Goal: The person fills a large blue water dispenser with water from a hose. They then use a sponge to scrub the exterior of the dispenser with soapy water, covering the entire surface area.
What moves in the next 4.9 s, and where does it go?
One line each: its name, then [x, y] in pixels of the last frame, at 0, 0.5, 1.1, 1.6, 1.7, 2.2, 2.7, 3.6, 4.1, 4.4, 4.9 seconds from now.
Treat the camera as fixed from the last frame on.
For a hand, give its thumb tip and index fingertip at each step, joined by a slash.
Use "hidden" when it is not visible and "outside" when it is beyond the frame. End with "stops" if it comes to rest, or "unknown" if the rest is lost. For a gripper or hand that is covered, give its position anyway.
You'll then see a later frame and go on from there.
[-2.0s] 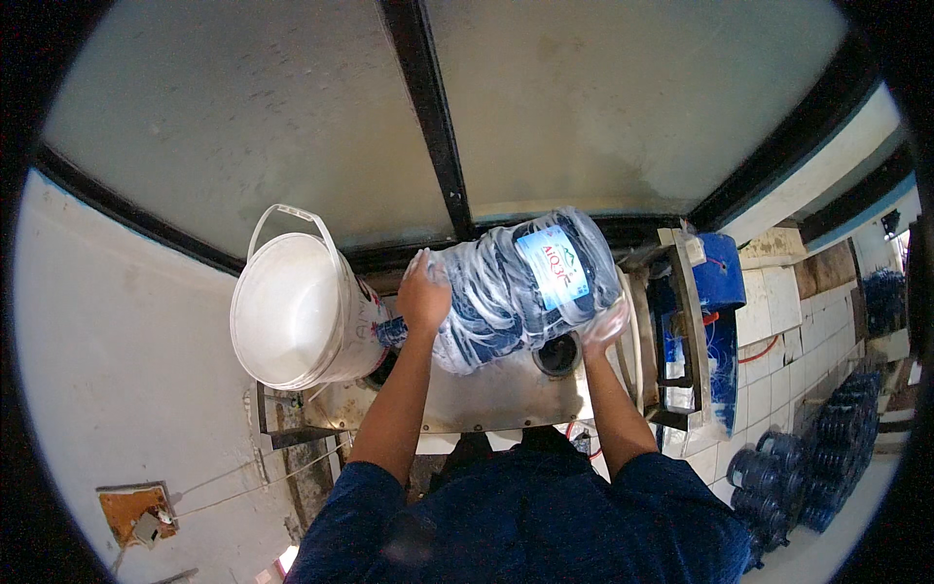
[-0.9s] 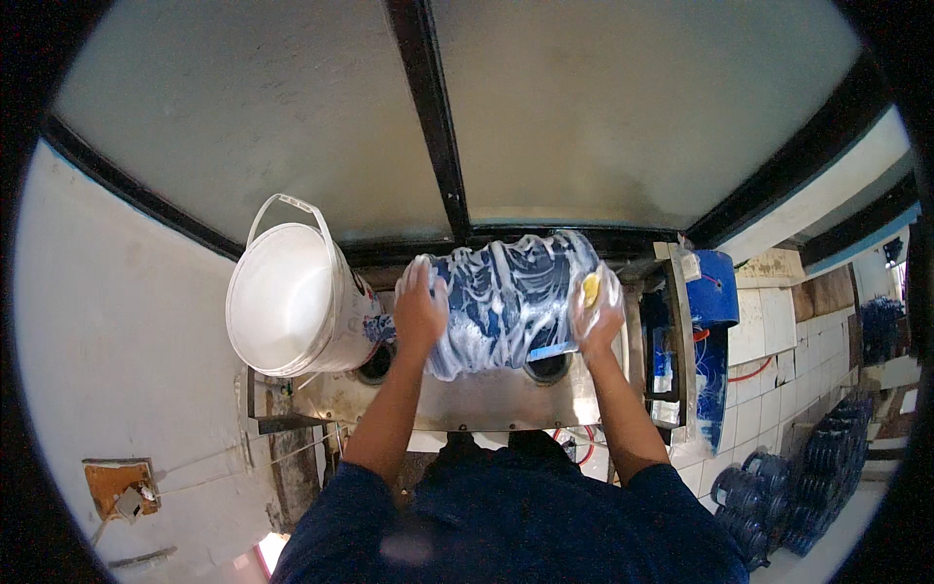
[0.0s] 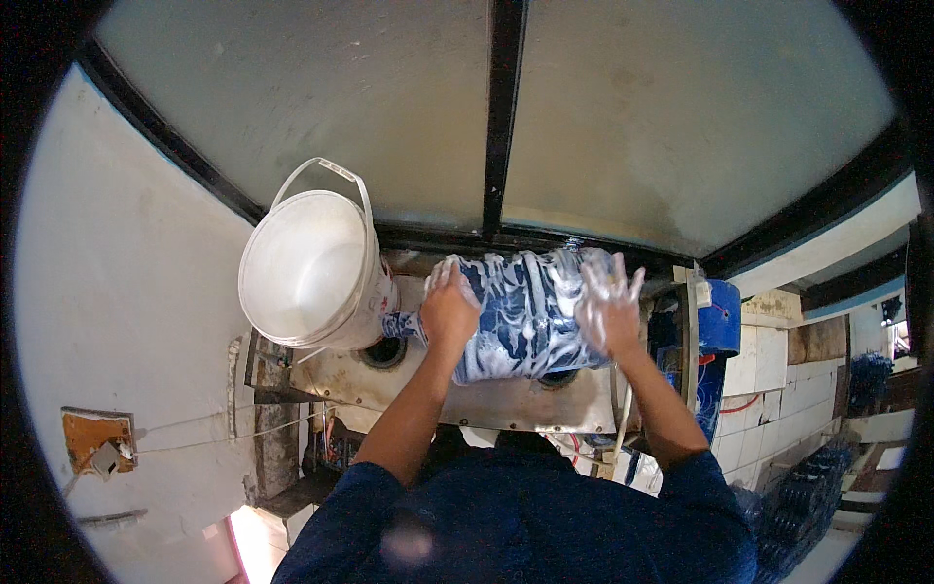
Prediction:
soapy yellow sponge: [603, 299] [566, 304] [578, 324] [519, 325] [535, 306] [501, 281] [502, 295] [539, 247] [599, 258] [565, 281] [601, 266]
left hand: [464, 282]/[452, 260] [465, 272]/[455, 251] [467, 263]/[457, 245] [463, 246]/[458, 240] [466, 249]/[460, 243] [463, 273]/[454, 254] [469, 290]/[445, 270] [469, 291]/[452, 267] [469, 293]/[454, 269] [462, 274]/[446, 257] [464, 281]/[447, 260]
right hand: [579, 298]/[582, 266] [543, 297]/[549, 270] [551, 328]/[560, 295] [502, 331]/[499, 300] [515, 310]/[521, 274] [477, 294]/[480, 270] [494, 306]/[487, 277] [521, 235]/[536, 241] [578, 258]/[585, 256] [553, 286]/[559, 268] [590, 257]/[608, 252]

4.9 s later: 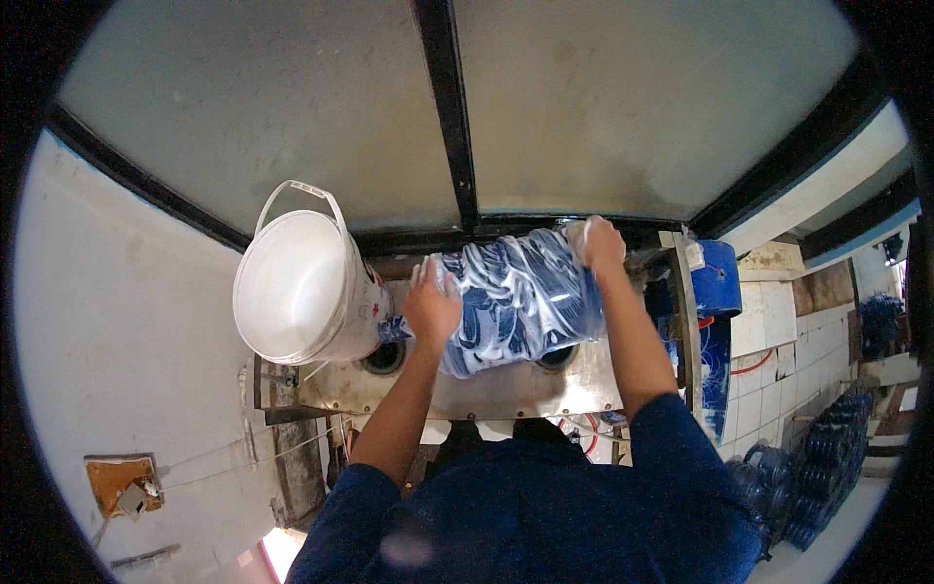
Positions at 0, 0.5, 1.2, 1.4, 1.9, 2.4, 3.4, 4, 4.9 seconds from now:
soapy yellow sponge: [585, 241] [584, 230] [604, 299] [582, 249] [575, 277] [570, 273] [489, 291] [490, 296] [492, 327]
left hand: [449, 276]/[430, 258] [480, 329]/[446, 302] [454, 258]/[443, 242] [457, 272]/[443, 253] [458, 285]/[440, 261] [456, 279]/[439, 260] [446, 273]/[439, 260] [449, 271]/[444, 257] [420, 360]/[417, 349]
right hand: [573, 234]/[591, 227] [571, 227]/[593, 219] [585, 297]/[602, 266] [573, 249]/[576, 231] [556, 285]/[553, 251] [541, 273]/[552, 248] [474, 299]/[475, 272] [475, 310]/[472, 274] [478, 350]/[469, 306]

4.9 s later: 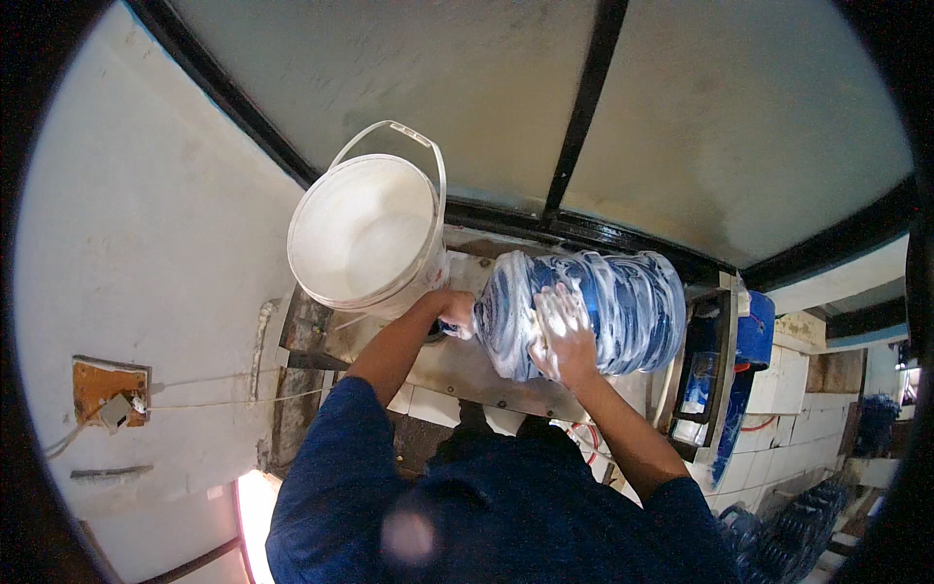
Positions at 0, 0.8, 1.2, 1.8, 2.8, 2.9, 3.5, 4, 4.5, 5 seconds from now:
large blue water jug: [575, 314] [589, 310] [591, 305] [589, 297] [595, 298] [589, 296] [587, 308] [584, 305] [589, 311] [597, 311]
soapy yellow sponge: [555, 321] [553, 279] [609, 271] [603, 261] [667, 337] [668, 297] [599, 264] [582, 265] [566, 293] [686, 262]
left hand: [462, 338]/[461, 326] [534, 261]/[518, 243] [544, 256]/[523, 235] [536, 246]/[520, 229] [533, 252]/[519, 234] [532, 256]/[517, 236] [536, 296]/[524, 269] [534, 284]/[519, 258] [516, 266]/[503, 251] [518, 357]/[505, 316]
right hand: [534, 341]/[539, 295] [540, 303]/[543, 275] [594, 271]/[606, 255] [592, 266]/[601, 258] [665, 322]/[686, 313] [663, 286]/[683, 282] [580, 259]/[578, 256] [560, 271]/[564, 259] [551, 307]/[551, 276] [683, 247]/[693, 250]

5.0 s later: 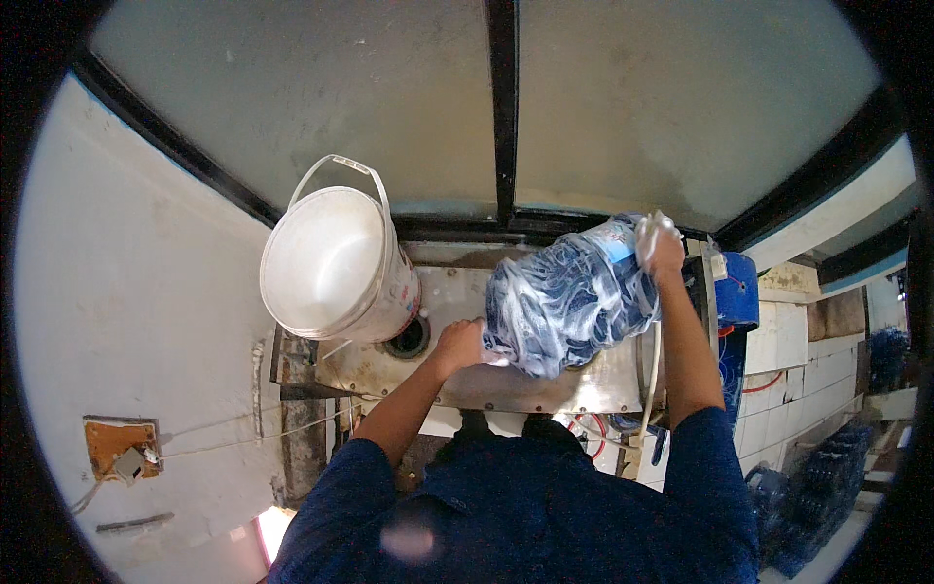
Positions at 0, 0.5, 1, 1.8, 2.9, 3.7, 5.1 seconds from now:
large blue water jug: [569, 301] [547, 284] [549, 292] [549, 294] [553, 291] [551, 296] [550, 302]
soapy yellow sponge: [652, 238] [648, 302] [630, 316] [574, 247] [517, 242] [577, 297] [632, 287]
left hand: [498, 358]/[481, 320] [456, 308]/[452, 278] [493, 247]/[469, 228] [501, 250]/[481, 232] [492, 247]/[484, 230] [504, 258]/[484, 233] [503, 259]/[494, 242]
right hand: [646, 223]/[659, 224] [629, 289]/[647, 289] [619, 300]/[643, 280] [568, 250]/[580, 246] [504, 244]/[513, 234] [558, 298]/[566, 268] [615, 285]/[623, 262]

